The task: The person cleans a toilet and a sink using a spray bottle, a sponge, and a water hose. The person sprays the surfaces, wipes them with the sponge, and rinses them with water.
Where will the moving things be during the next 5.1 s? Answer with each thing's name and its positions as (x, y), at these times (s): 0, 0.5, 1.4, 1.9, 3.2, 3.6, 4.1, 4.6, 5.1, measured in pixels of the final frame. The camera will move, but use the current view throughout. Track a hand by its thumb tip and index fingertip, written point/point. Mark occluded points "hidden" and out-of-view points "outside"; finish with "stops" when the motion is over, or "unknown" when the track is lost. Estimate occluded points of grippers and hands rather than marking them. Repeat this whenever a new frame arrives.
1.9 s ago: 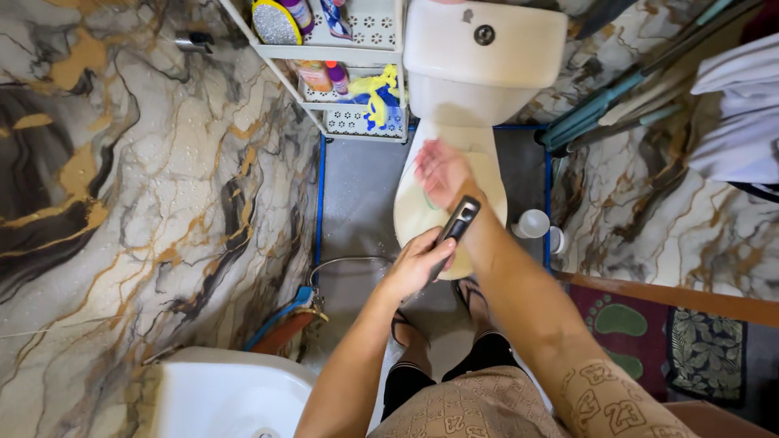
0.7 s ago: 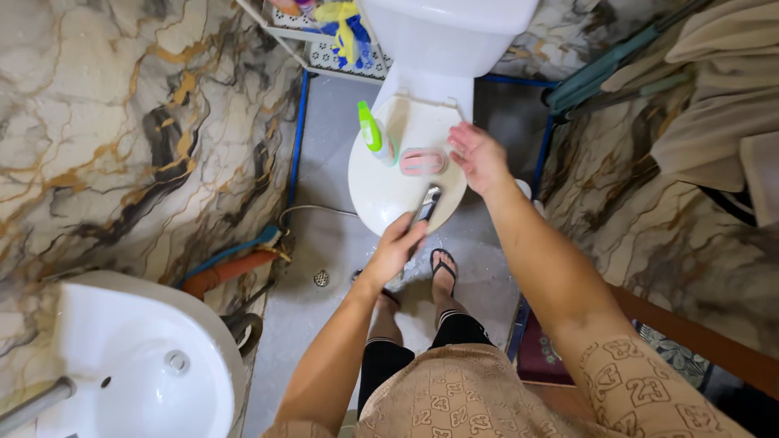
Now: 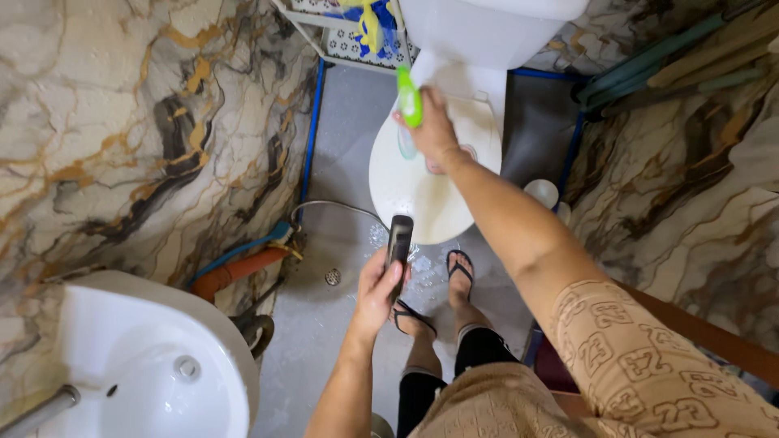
black and chrome hose sprayer: (397, 254) (428, 173) (467, 201) (458, 255) (457, 407) (511, 422) (551, 423) (580, 418) (609, 429)
spray bottle with green nozzle: (408, 112) (481, 70) (537, 118) (527, 179) (492, 321) (518, 353) (550, 344) (599, 318) (613, 323)
left hand: (398, 266)/(405, 266) (429, 185)/(439, 182) (469, 215)/(468, 223) (458, 264)/(468, 258) (462, 413)/(467, 401) (517, 430)/(516, 430) (556, 434)/(552, 433) (585, 429)/(579, 428) outside/(610, 431)
right hand: (395, 123)/(409, 106) (467, 66)/(486, 48) (523, 93)/(532, 83) (505, 163)/(515, 139) (502, 338)/(494, 315) (528, 370)/(522, 352) (556, 358)/(554, 341) (597, 332)/(601, 317) (606, 335)/(613, 310)

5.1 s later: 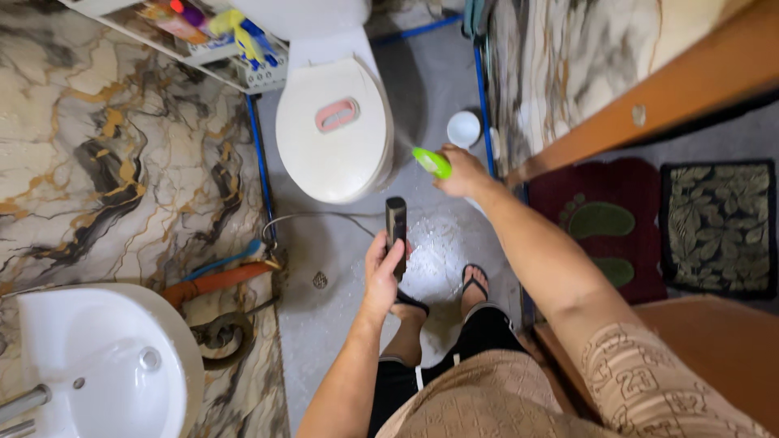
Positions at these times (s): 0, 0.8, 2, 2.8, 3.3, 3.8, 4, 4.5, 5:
black and chrome hose sprayer: (396, 235) (273, 271) (235, 266) (294, 239) (361, 199) (415, 162) (410, 151) (401, 157) (404, 156)
spray bottle with green nozzle: (443, 170) (246, 206) (191, 234) (298, 195) (388, 138) (434, 130) (437, 127) (425, 122) (430, 114)
left hand: (400, 242)/(404, 239) (273, 274)/(284, 261) (235, 274)/(244, 266) (296, 246)/(305, 244) (362, 201)/(368, 201) (417, 167)/(418, 168) (419, 159)/(412, 160) (403, 160)/(402, 167) (408, 158)/(406, 167)
right hand: (435, 181)/(436, 157) (308, 163)/(308, 149) (279, 207)/(281, 192) (382, 173)/(387, 152) (436, 154)/(454, 140) (463, 153)/(477, 144) (464, 149)/(476, 144) (453, 151)/(468, 138) (463, 133)/(475, 125)

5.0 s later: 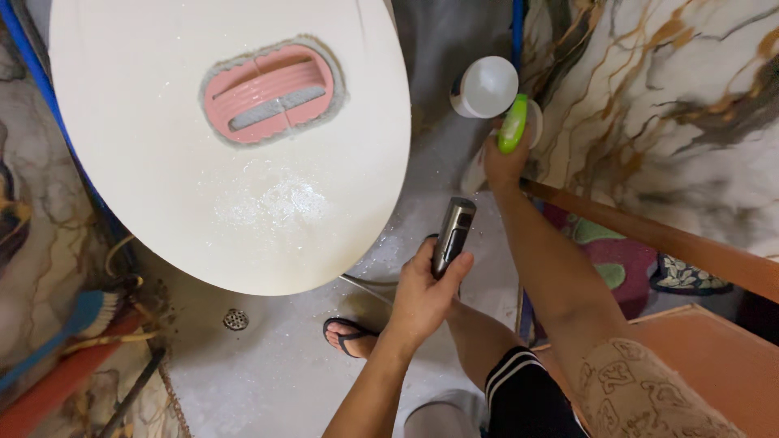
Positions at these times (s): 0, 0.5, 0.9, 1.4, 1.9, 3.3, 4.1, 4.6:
black and chrome hose sprayer: (450, 241) (472, 240) (469, 244) (504, 230) (529, 233) (608, 271) (509, 175) (458, 128)
spray bottle with green nozzle: (502, 144) (478, 157) (485, 165) (481, 169) (481, 186) (484, 170) stops
left hand: (470, 256)/(454, 264) (488, 256)/(472, 257) (484, 258)/(466, 271) (510, 244)/(497, 254) (538, 257)/(519, 262) (629, 299)/(592, 313) (519, 191)/(508, 209) (464, 124)/(465, 137)
right hand: (488, 139)/(505, 123) (464, 152)/(469, 145) (474, 144)/(480, 140) (468, 166)/(471, 165) (467, 189)/(464, 190) (528, 150)/(515, 152) (518, 133)/(503, 125) (515, 86)/(498, 69)

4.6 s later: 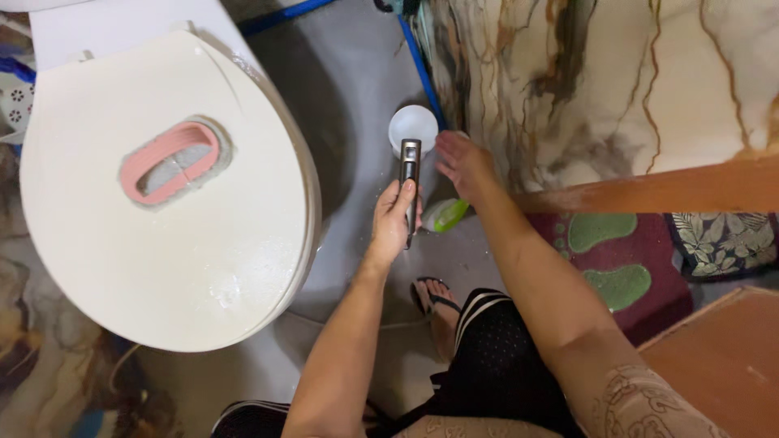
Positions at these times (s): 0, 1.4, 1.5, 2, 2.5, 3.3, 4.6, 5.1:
black and chrome hose sprayer: (409, 189) (405, 170) (407, 168) (399, 163) (400, 164) (406, 158) (407, 183) (410, 193)
round white container lid: hidden hidden hidden hidden (442, 147) (438, 122) (436, 128) (438, 129)
left hand: (411, 183)/(421, 194) (404, 163)/(414, 174) (406, 160)/(416, 172) (397, 151)/(408, 168) (398, 154)/(409, 170) (401, 147)/(416, 160) (401, 177)/(417, 183) (405, 190)/(420, 193)
right hand: (463, 137)/(448, 128) (455, 147)/(459, 146) (453, 147)/(456, 146) (453, 141)/(453, 139) (452, 131)/(451, 128) (444, 135)/(446, 114) (439, 144)/(440, 121) (442, 150)/(443, 127)

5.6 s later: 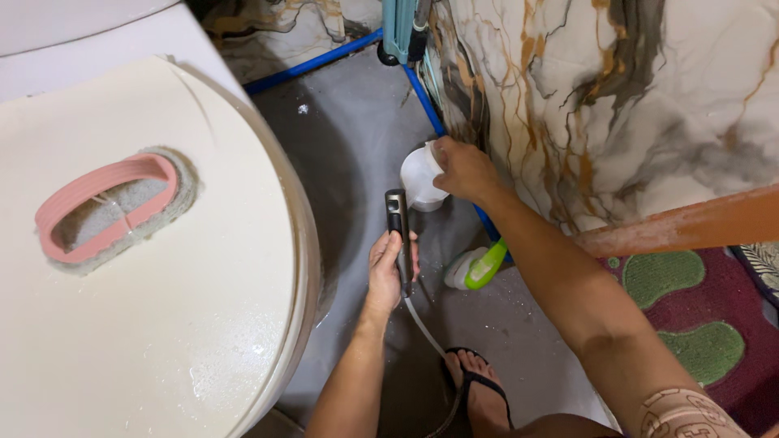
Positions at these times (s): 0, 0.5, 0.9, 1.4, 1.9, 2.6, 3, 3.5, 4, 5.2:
black and chrome hose sprayer: (399, 237) (400, 245) (398, 250) (393, 257) (379, 346) outside outside outside outside outside
pink-handled scrub sponge: (112, 209) (112, 209) (112, 209) (112, 209) (112, 209) (2, 324) outside outside outside outside
round white container lid: (435, 158) (431, 164) (427, 166) (418, 164) (400, 161) (367, 156) stops
left hand: (392, 232)/(413, 237) (395, 239)/(415, 244) (392, 244)/(412, 247) (388, 252)/(410, 254) (389, 386)/(399, 359) outside outside outside outside outside
right hand: (439, 182)/(438, 147) (438, 183)/(436, 147) (435, 179)/(434, 142) (423, 182)/(418, 144) (352, 161)/(348, 176) outside outside outside outside outside

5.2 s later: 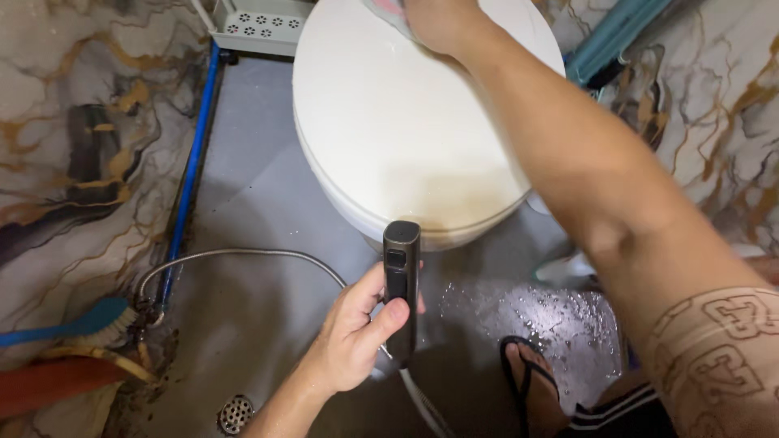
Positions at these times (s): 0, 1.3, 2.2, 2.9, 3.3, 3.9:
black and chrome hose sprayer: (400, 292) (528, 238) (504, 258) (394, 290) (381, 332) (402, 319)
pink-handled scrub sponge: (389, 12) (501, 81) hidden (469, 248) (431, 247) hidden
left hand: (405, 303)/(415, 283) (546, 246)/(528, 244) (527, 265)/(498, 243) (402, 284)/(404, 286) (394, 335)/(386, 331) (410, 318)/(403, 303)
right hand: (371, 6)/(372, 3) (548, 55)/(532, 46) (519, 126)/(495, 111) (462, 247)/(471, 241) (428, 239)/(441, 229) (444, 231)/(438, 220)

